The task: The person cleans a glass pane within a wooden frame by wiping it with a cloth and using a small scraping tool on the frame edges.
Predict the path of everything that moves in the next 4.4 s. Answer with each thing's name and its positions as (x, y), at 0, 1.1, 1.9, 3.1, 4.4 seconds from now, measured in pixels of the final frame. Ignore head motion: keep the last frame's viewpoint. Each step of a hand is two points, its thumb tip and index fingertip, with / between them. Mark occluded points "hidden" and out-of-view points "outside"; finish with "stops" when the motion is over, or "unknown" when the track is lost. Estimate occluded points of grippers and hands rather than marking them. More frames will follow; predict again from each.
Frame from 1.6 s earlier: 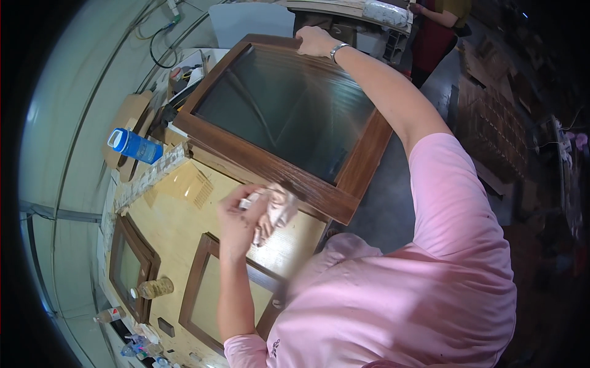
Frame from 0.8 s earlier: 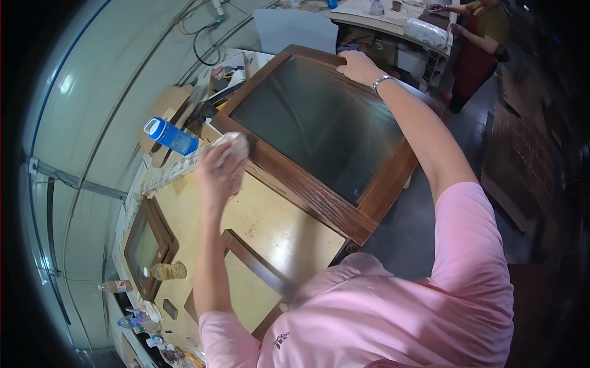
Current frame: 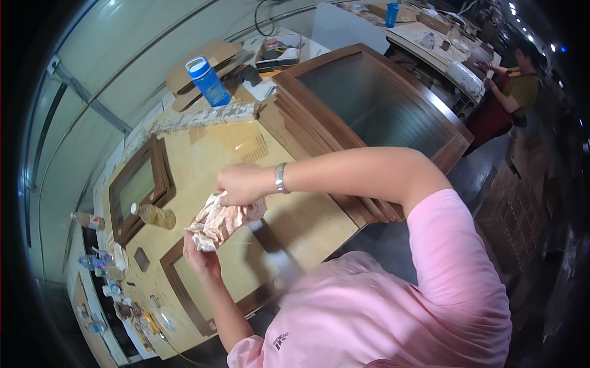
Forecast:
stained white cloth: (221, 221) (279, 306) (259, 275) stops
wood-framed glass cabinet door: (226, 271) (240, 261) (242, 260) (235, 260) (234, 260)
left hand: (191, 229)/(197, 217) (257, 295)/(262, 287) (233, 273)/(228, 262) (201, 243)/(202, 236) (203, 236)/(203, 236)
right hand: (226, 204)/(230, 197) (272, 223)/(278, 218) (278, 221)/(283, 214) (273, 226)/(279, 220) (265, 225)/(278, 220)

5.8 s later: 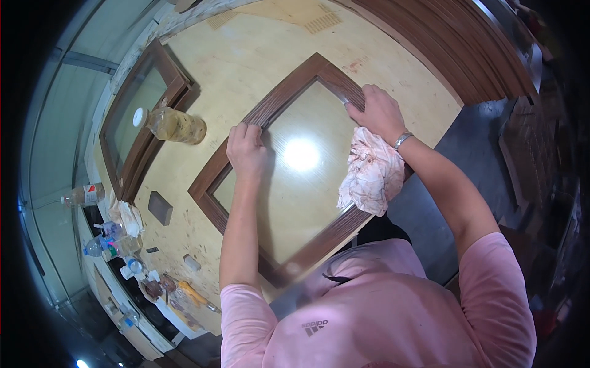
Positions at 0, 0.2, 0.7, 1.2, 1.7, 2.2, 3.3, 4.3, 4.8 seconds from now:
left hand: (255, 134)/(258, 132) (255, 135)/(259, 133) (256, 135)/(254, 134) (261, 128)/(261, 126) (252, 136)/(255, 135) (268, 124)/(268, 123) (264, 130)/(265, 130) (199, 183)/(196, 176) (317, 188)/(308, 160)

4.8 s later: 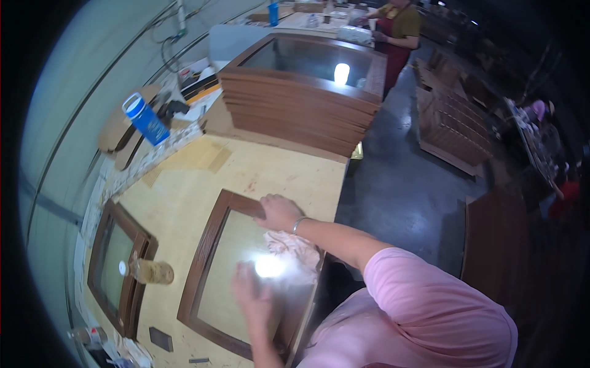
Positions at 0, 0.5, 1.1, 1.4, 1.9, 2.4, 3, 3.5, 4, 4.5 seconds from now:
stained white cloth: (295, 252) (208, 261) (235, 214) (244, 238) (277, 282) (247, 229) (243, 213) (221, 263) (219, 249) (321, 310)
wood-framed glass cabinet door: (247, 281) (252, 264) (258, 259) (261, 259) (260, 254) (258, 257) (261, 260) (252, 275) stops
left hand: (266, 286)/(249, 269) (230, 254)/(225, 245) (240, 227)/(232, 214) (252, 229)/(240, 213) (257, 230)/(241, 211) (248, 228)/(233, 212) (236, 215)/(227, 199) (217, 266)/(209, 251) (209, 243)/(203, 231) (312, 295)/(324, 289)
right hand: (259, 218)/(269, 205) (251, 223)/(258, 209) (251, 224)/(257, 210) (251, 221)/(257, 210) (253, 218)/(258, 211) (253, 217)/(257, 209) (255, 215)/(259, 210) (262, 214)/(267, 207) (264, 209)/(269, 205) (268, 200)/(273, 203)

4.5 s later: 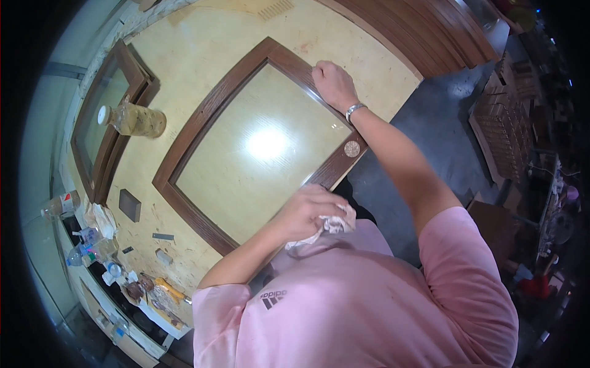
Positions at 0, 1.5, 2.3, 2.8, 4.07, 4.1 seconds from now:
stained white cloth: (328, 226) (331, 159) (326, 162) (245, 294) (249, 251) (240, 244)
wood-framed glass cabinet door: (260, 152) (261, 156) (256, 160) (252, 156) (254, 165) (253, 167)
left hand: (323, 202)/(341, 201) (341, 173)/(349, 151) (330, 162)/(318, 145) (230, 289)/(218, 284) (249, 253)/(250, 243) (238, 245)/(236, 235)
right hand: (317, 68)/(319, 75) (314, 69)/(321, 68) (304, 72)/(311, 70) (303, 71)/(310, 68) (301, 227)/(283, 213) (299, 228)/(282, 213)

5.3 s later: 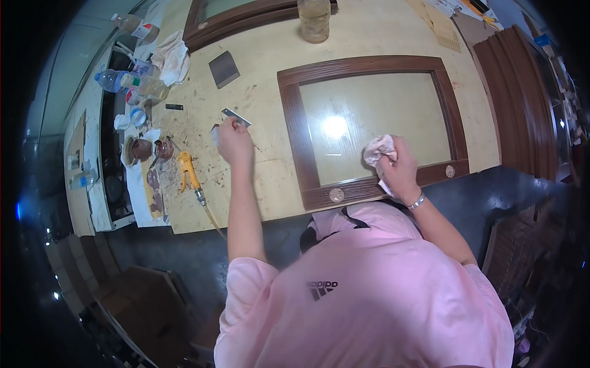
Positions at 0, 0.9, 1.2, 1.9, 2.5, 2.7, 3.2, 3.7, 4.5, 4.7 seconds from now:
small metal scraper blade: (237, 118) (272, 137) (273, 123) (296, 148) (287, 147) (287, 147) (289, 150) (303, 123) (277, 78) (283, 84)
left hand: (241, 124)/(237, 122) (264, 147)/(263, 142) (267, 132)/(269, 125) (285, 155)/(291, 145) (281, 153)/(281, 145) (280, 153)/(281, 145) (283, 152)/(285, 144) (290, 127)/(296, 121) (271, 87)/(273, 82) (276, 85)/(278, 82)

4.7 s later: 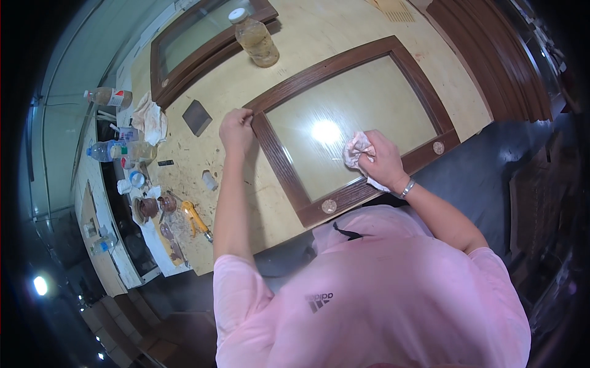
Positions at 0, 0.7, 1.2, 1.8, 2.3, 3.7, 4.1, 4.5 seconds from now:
stained white cloth: (358, 153) (358, 149) (358, 150) (389, 181) (462, 165) (447, 152) stops
small metal scraper blade: (251, 115) (281, 163) (307, 154) (343, 144) (430, 93) (271, 76) (337, 66) (427, 99)
left hand: (248, 117)/(248, 114) (274, 172)/(278, 164) (309, 227)/(313, 223) (339, 150)/(341, 145) (424, 99)/(429, 95) (273, 80)/(269, 82) (335, 67)/(333, 66) (420, 102)/(424, 97)
right hand: (364, 152)/(362, 137) (364, 150)/(363, 136) (362, 151)/(362, 137) (396, 185)/(396, 172) (466, 164)/(460, 146) (443, 153)/(445, 139) stops

